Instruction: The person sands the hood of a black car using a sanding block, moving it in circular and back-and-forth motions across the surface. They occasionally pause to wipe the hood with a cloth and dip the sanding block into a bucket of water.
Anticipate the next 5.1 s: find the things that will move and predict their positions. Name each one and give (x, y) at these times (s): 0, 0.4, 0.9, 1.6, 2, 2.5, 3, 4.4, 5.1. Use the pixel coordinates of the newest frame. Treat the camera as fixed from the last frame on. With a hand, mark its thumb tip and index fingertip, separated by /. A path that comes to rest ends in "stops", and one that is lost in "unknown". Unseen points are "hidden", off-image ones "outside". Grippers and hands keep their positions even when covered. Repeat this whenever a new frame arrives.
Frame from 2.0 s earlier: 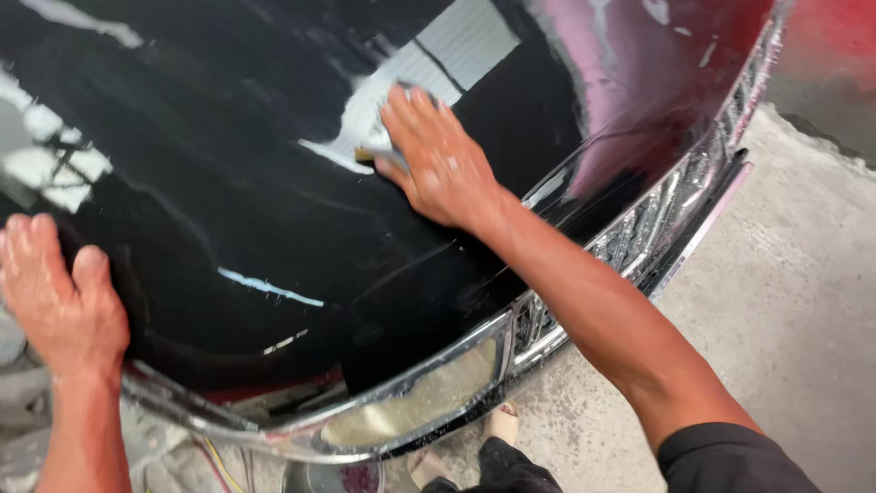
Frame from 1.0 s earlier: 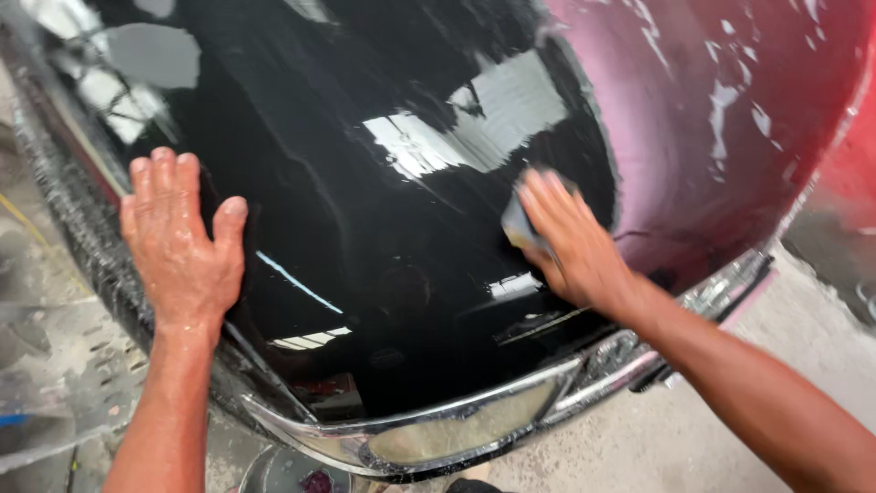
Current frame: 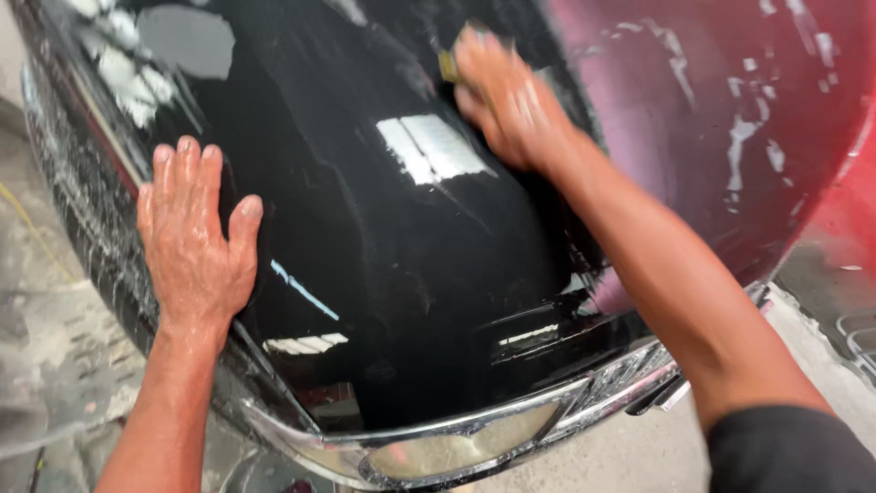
yellow sanding block wrapped in gray sandpaper: (465, 63) (524, 154) (548, 205) (539, 203) (322, 6) (535, 258) (494, 126) outside (440, 11)
left hand: (256, 203)/(213, 154) (270, 200)/(217, 150) (273, 196)/(217, 145) (273, 194)/(219, 143) (271, 195)/(220, 145) (283, 193)/(227, 144) (278, 199)/(232, 150) (235, 141)/(190, 95) (244, 129)/(196, 84)
right hand: (468, 102)/(466, 59) (532, 184)/(516, 129) (549, 242)/(530, 182) (544, 244)/(529, 186) (336, 46)/(322, 3) (543, 281)/(523, 224) (490, 173)/(488, 122) outside (456, 46)/(436, 9)

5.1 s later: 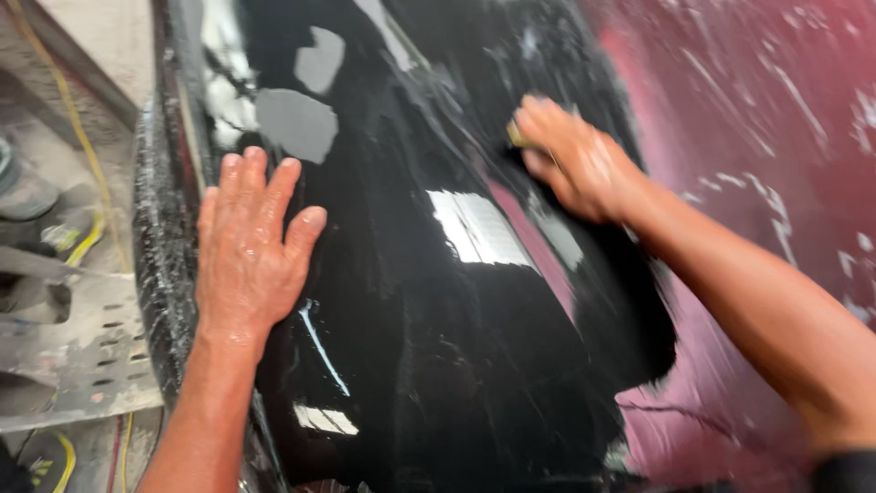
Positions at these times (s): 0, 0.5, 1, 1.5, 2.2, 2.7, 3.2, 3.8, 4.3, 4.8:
yellow sanding block wrapped in gray sandpaper: (531, 130) (627, 332) (396, 12) (664, 323) (651, 309) (462, 1) (724, 356) (600, 122) (633, 127) (686, 225)
right hand: (539, 164)/(528, 128) (626, 374)/(606, 308) (389, 42)/(387, 7) (667, 361)/(665, 304) (647, 348)/(636, 286) (450, 26)/outside (711, 390)/(721, 333) (597, 162)/(594, 121) (642, 158)/(637, 127) (680, 269)/(684, 220)

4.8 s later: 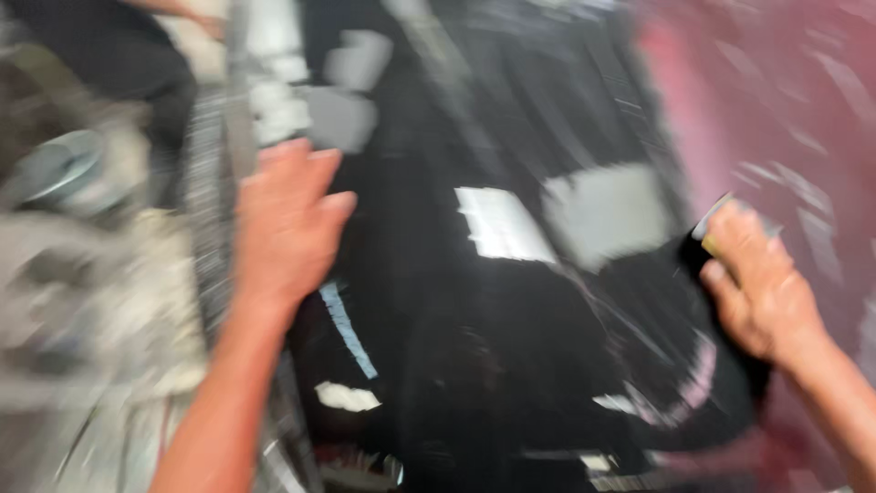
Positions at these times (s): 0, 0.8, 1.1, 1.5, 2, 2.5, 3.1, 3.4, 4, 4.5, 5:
yellow sanding block wrapped in gray sandpaper: (720, 227) (641, 69) (794, 370) (797, 380) (874, 425) (713, 492) (570, 430) (544, 410) (583, 457) (427, 163) (431, 191)
left hand: (342, 203)/(326, 159) (326, 200)/(315, 160) (332, 209)/(325, 180) (588, 274)/(564, 207) (783, 469)/(764, 391) outside/(635, 445) (593, 465)/(586, 411) (574, 445)/(557, 399) (594, 468)/(586, 420) (445, 170)/(436, 143) (435, 213)/(440, 182)
right hand: (712, 273)/(718, 222) (626, 99)/(631, 63) (759, 396)/(788, 347) (761, 409)/(783, 372) outside/(838, 382) (696, 490)/(658, 466) (604, 246)/(620, 203) (594, 256)/(604, 213) (576, 267)/(588, 219) (580, 273)/(588, 226) (584, 274)/(592, 226)

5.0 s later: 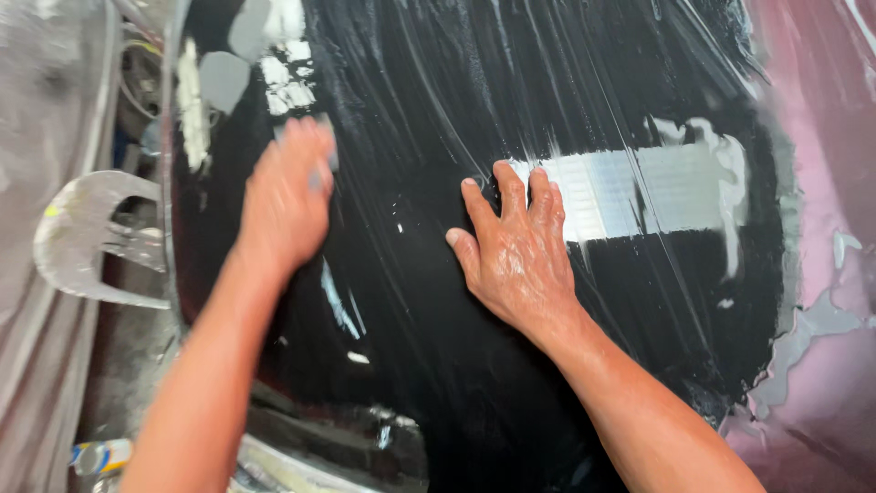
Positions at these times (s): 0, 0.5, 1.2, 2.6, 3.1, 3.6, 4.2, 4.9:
yellow sanding block wrapped in gray sandpaper: (312, 145) (304, 246) (262, 92) (190, 158) (233, 402) (232, 42) (249, 147) (285, 134)
left hand: (319, 168)/(322, 136) (320, 274)/(320, 238) (276, 100)/(274, 81) (202, 158)/(199, 136) (259, 416)/(243, 377) (256, 48)/(251, 36) (257, 171)/(260, 139) (285, 150)/(297, 126)
right hand: (456, 238)/(470, 185) (454, 240)/(468, 187) (462, 242)/(472, 189) (471, 237)/(482, 190) (463, 233)/(472, 185) (469, 243)/(479, 191) (461, 248)/(471, 195) (462, 255)/(474, 202)

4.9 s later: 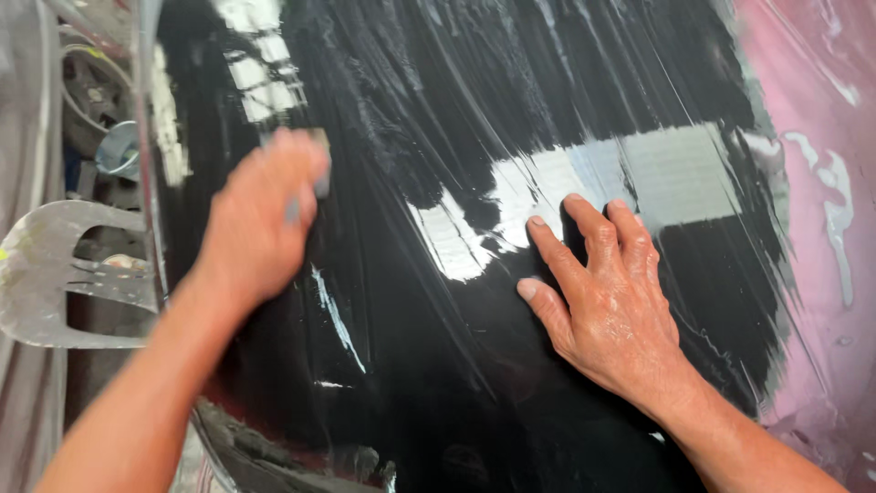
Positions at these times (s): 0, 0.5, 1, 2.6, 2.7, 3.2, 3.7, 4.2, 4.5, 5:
yellow sanding block wrapped in gray sandpaper: (301, 164) (299, 186) (247, 31) (187, 155) (253, 330) (288, 424) (293, 447) (254, 439) (269, 461) (263, 437)
left hand: (303, 182)/(315, 153) (306, 196)/(315, 164) (267, 43)/(270, 28) (199, 163)/(198, 147) (266, 362)/(243, 326) (323, 440)/(283, 424) (313, 461)/(281, 440) (264, 450)/(236, 423) (278, 470)/(250, 442) (269, 456)/(248, 422)
right hand: (526, 292)/(536, 232) (522, 295)/(534, 233) (533, 300)/(543, 240) (536, 281)/(547, 229) (536, 263)/(545, 218) (559, 228)/(557, 187) (535, 230)/(544, 177) (536, 232)/(545, 180) (554, 232)/(559, 183) (558, 242)/(555, 200)

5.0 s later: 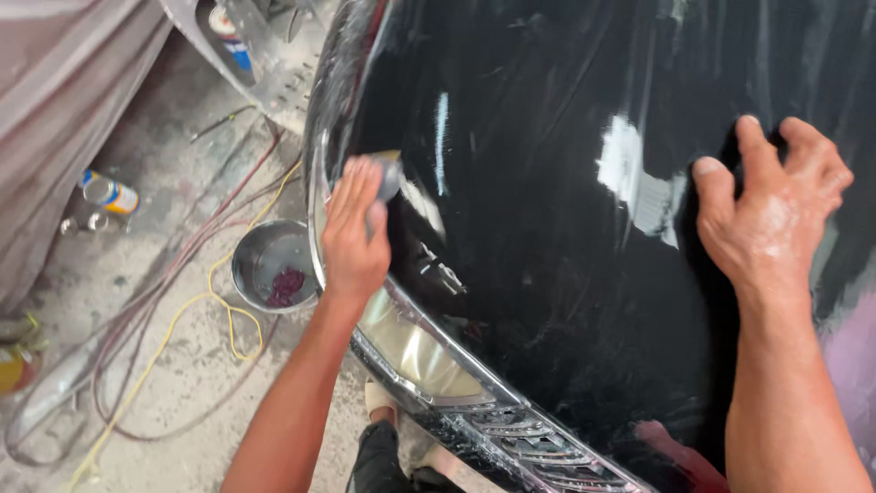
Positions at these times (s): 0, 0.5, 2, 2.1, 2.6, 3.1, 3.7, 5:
yellow sanding block wrapped in gray sandpaper: (381, 179) (389, 201) (464, 226) (453, 125) (530, 256) (555, 367) outside (553, 169)
left hand: (378, 196)/(376, 161) (389, 222)/(387, 183) (483, 257)/(454, 214) (470, 157)/(440, 112) (530, 301)/(546, 263) (554, 392)/(587, 362) outside (538, 197)/(562, 174)
right hand: (718, 184)/(746, 147) (695, 166)/(738, 125) (701, 164)/(736, 128) (702, 163)/(738, 126) (679, 162)/(722, 124) (667, 163)/(719, 121) (671, 176)/(718, 135) (660, 173)/(717, 132)

